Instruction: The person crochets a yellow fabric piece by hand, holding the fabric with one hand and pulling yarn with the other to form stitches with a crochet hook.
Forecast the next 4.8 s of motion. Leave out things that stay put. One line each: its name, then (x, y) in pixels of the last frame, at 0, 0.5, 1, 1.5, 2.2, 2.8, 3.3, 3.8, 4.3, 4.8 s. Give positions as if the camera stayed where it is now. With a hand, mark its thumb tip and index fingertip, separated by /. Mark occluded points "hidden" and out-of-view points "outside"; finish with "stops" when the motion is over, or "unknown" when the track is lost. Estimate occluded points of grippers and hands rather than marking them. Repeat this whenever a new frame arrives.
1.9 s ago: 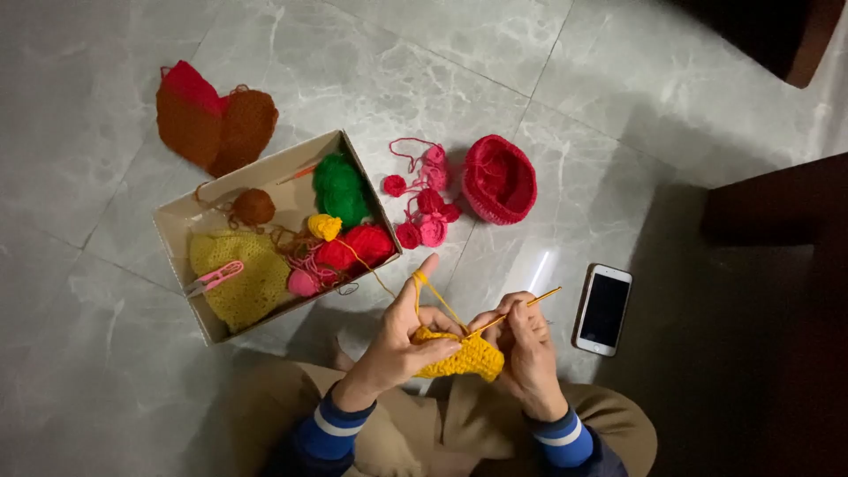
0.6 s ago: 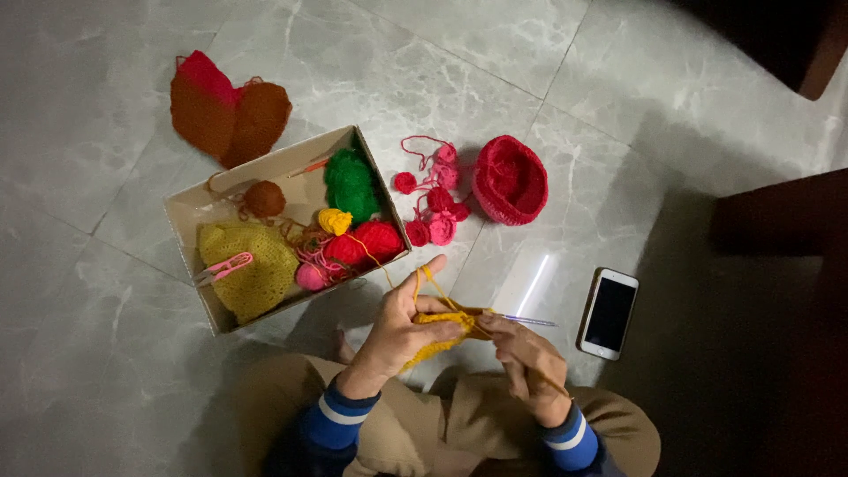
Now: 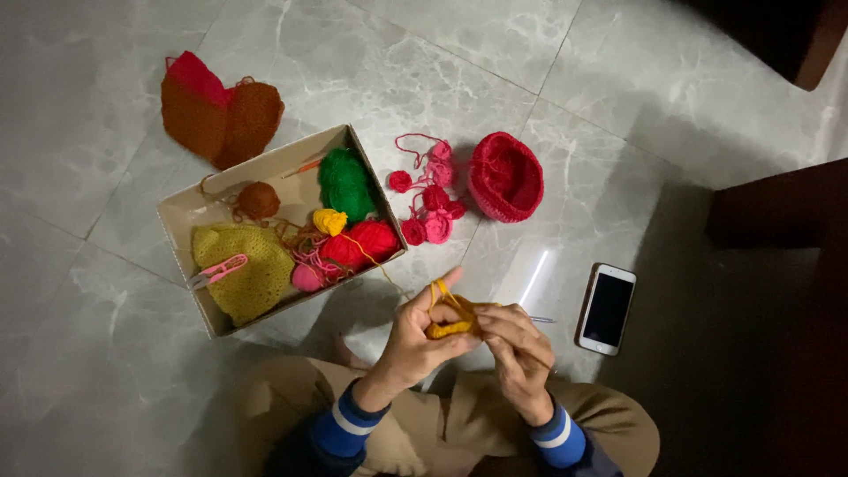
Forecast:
yellow crocheted fabric piece: (453, 322) (451, 328) (459, 334) (468, 334) (466, 303) (463, 326) (470, 339) (465, 335) (467, 347) (472, 356)
gold crochet hook: (511, 344) (501, 350) (531, 354) (539, 335) (494, 352) (531, 355) (541, 362) (531, 366) (542, 364) (550, 345)
left hand: (469, 345)/(460, 271) (464, 338)/(454, 267) (459, 336)/(460, 277) (460, 340)/(468, 290) (467, 335)/(451, 267) (452, 334)/(461, 290) (452, 347)/(459, 327) (451, 336)/(463, 316) (441, 337)/(447, 323) (458, 349)/(460, 330)
right hand: (485, 337)/(481, 327) (476, 346)/(468, 335) (512, 346)/(504, 346) (535, 333)/(522, 328) (471, 341)/(470, 325) (508, 348)/(503, 342) (518, 356)/(514, 352) (506, 359)/(507, 364) (528, 359)/(520, 357) (546, 341)/(526, 342)

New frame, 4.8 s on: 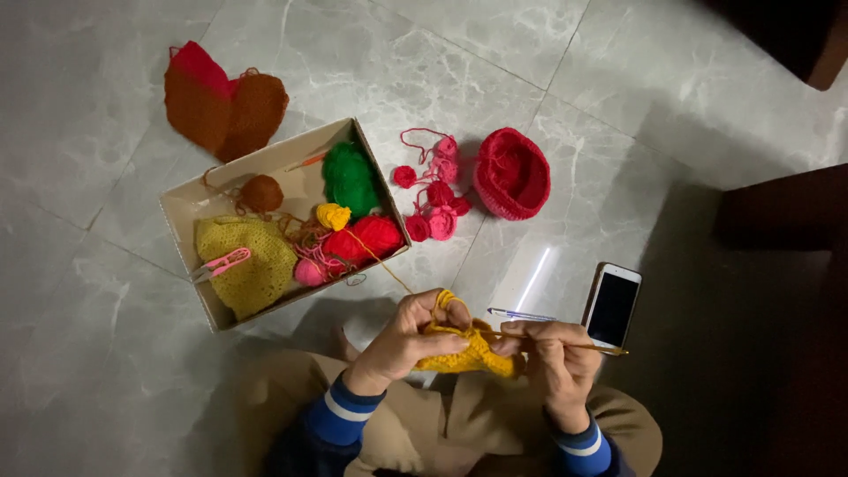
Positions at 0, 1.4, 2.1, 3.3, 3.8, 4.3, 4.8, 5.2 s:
yellow crocheted fabric piece: (474, 352) (471, 360) (472, 357) (474, 345) (462, 330) (467, 324) (459, 313) (454, 340)
gold crochet hook: (554, 342) (526, 325) (522, 312) (542, 315) (511, 340) (538, 338) (519, 338) (512, 341)
left hand: (461, 346)/(464, 327) (464, 343)/(461, 326) (454, 317)/(455, 252) (467, 328)/(464, 268) (465, 328)/(448, 256) (457, 324)/(455, 267) (474, 336)/(461, 269) (468, 329)/(464, 274)
right hand: (549, 338)/(529, 339) (523, 321)/(511, 322) (524, 305)/(511, 313) (546, 311)/(530, 313) (483, 340)/(481, 323) (535, 332)/(526, 324) (494, 333)/(489, 329) (481, 337)/(476, 325)

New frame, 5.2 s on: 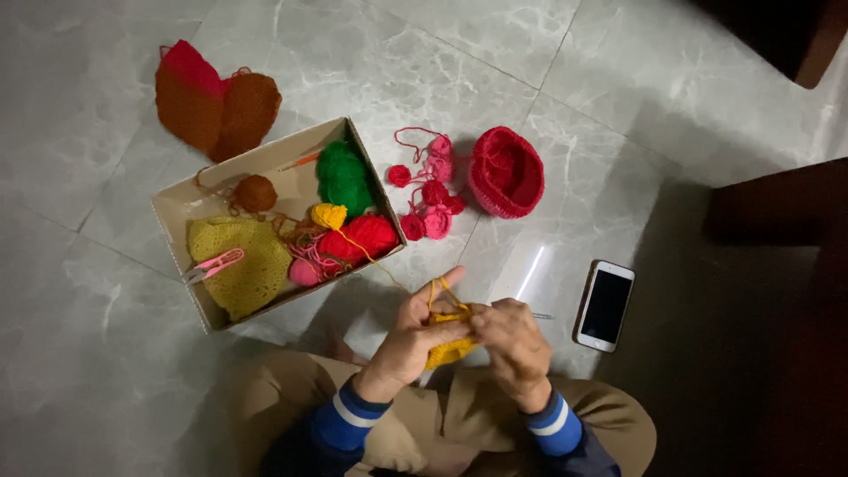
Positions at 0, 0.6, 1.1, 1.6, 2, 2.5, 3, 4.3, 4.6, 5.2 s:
yellow crocheted fabric piece: (450, 339) (465, 320) (470, 335) (458, 338) (452, 347) (467, 339) (465, 341) (467, 339) (458, 320) (463, 333)
gold crochet hook: (509, 339) (531, 328) (526, 327) (509, 344) (511, 341) (539, 345) (540, 351) (531, 340) (505, 350) (521, 352)
left hand: (465, 328)/(460, 273) (450, 323)/(462, 293) (466, 333)/(437, 245) (469, 331)/(433, 253) (463, 331)/(441, 251) (460, 332)/(436, 245) (456, 332)/(448, 249) (460, 338)/(459, 260) (472, 333)/(448, 262) (465, 334)/(452, 252)
right hand: (478, 336)/(473, 324) (532, 324)/(524, 322) (510, 323)/(501, 319) (482, 332)/(480, 325) (489, 332)/(485, 321) (522, 340)/(512, 333) (524, 343)/(504, 338) (520, 332)/(511, 331) (479, 338)/(480, 331) (502, 345)/(498, 336)

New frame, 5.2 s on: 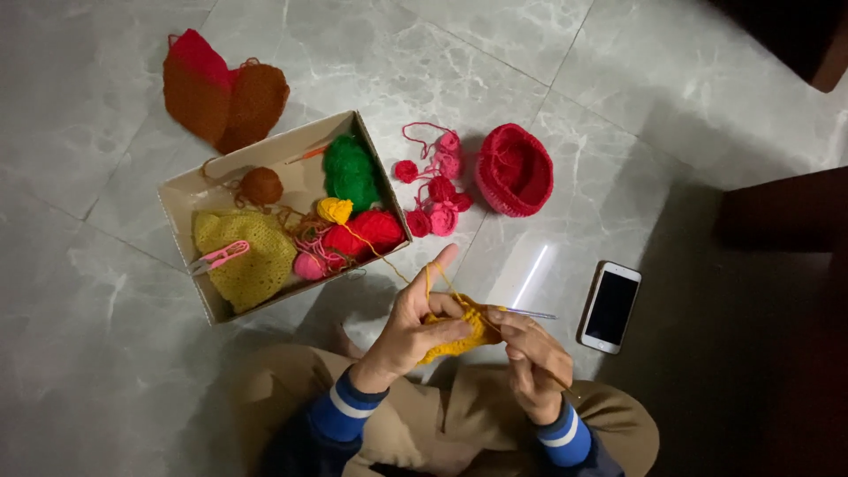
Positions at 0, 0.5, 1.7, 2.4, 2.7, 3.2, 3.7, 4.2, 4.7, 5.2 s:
yellow crocheted fabric piece: (465, 331) (464, 340) (474, 329) (477, 336) (477, 324) (461, 328) (468, 331) (459, 315) (465, 322) (468, 322)
gold crochet hook: (523, 351) (537, 359) (530, 330) (539, 311) (532, 332) (525, 351) (524, 322) (504, 347) (525, 349) (545, 343)
left hand: (468, 332)/(455, 249) (455, 333)/(462, 263) (466, 329)/(474, 316) (460, 327)/(468, 279) (459, 321)/(460, 275) (458, 320)/(465, 276) (472, 338)/(480, 300) (474, 329)/(439, 250) (462, 323)/(456, 253) (452, 318)/(460, 274)
right hand: (505, 343)/(501, 334) (518, 350)/(505, 342) (526, 330)/(519, 321) (544, 309)/(528, 308) (518, 329)/(509, 317) (512, 347)/(507, 344) (507, 318)/(499, 316) (477, 334)/(479, 326) (508, 340)/(503, 329) (539, 336)/(526, 326)

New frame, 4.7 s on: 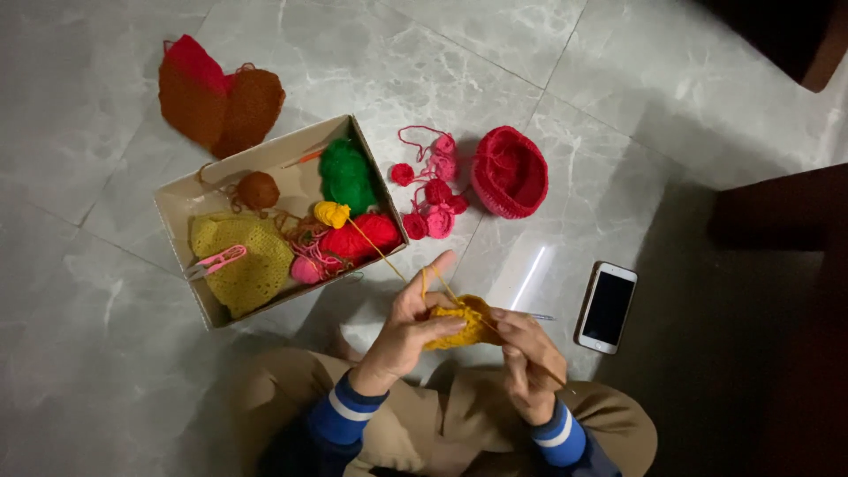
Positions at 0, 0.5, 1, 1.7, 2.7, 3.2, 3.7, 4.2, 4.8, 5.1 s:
gold crochet hook: (522, 351) (542, 344) (499, 353) (529, 347) (508, 347) (529, 350) (532, 351) (531, 359) (538, 357) (512, 311)
left hand: (459, 326)/(452, 255) (449, 321)/(457, 276) (472, 333)/(452, 262) (455, 326)/(461, 275) (470, 327)/(460, 271) (459, 327)/(465, 276) (446, 329)/(459, 292) (453, 331)/(461, 318) (452, 330)/(449, 323) (459, 321)/(470, 286)
right hand: (505, 341)/(500, 331) (536, 338)/(522, 328) (478, 332)/(478, 320) (515, 338)/(500, 326) (488, 338)/(488, 326) (510, 341)/(506, 329) (521, 348)/(514, 344) (512, 346)/(508, 349) (523, 351)/(512, 353) (517, 307)/(502, 306)

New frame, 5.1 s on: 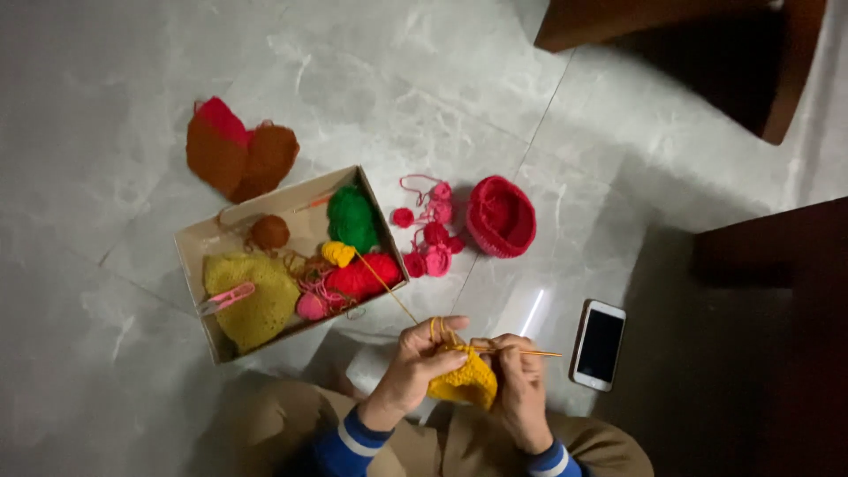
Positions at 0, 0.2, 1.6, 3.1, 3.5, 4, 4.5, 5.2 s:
yellow crocheted fabric piece: (465, 379) (465, 389) (467, 373) (466, 368) (461, 365) (461, 370) (459, 346) (461, 336)
gold crochet hook: (507, 351) (500, 349) (527, 383) (526, 364) (522, 390) (527, 362) (531, 367) (532, 372)
left hand: (458, 360)/(467, 326) (459, 364)/(468, 327) (442, 363)/(460, 325) (447, 368)/(462, 332) (443, 363)/(459, 329) (447, 374)/(465, 349) (446, 360)/(453, 325) (457, 365)/(457, 312)
right hand: (513, 347)/(498, 346) (512, 344)/(497, 343) (511, 381)/(505, 379) (521, 362)/(512, 355) (502, 399)/(494, 391) (526, 359)/(515, 357) (520, 368)/(508, 356) (517, 365)/(511, 358)

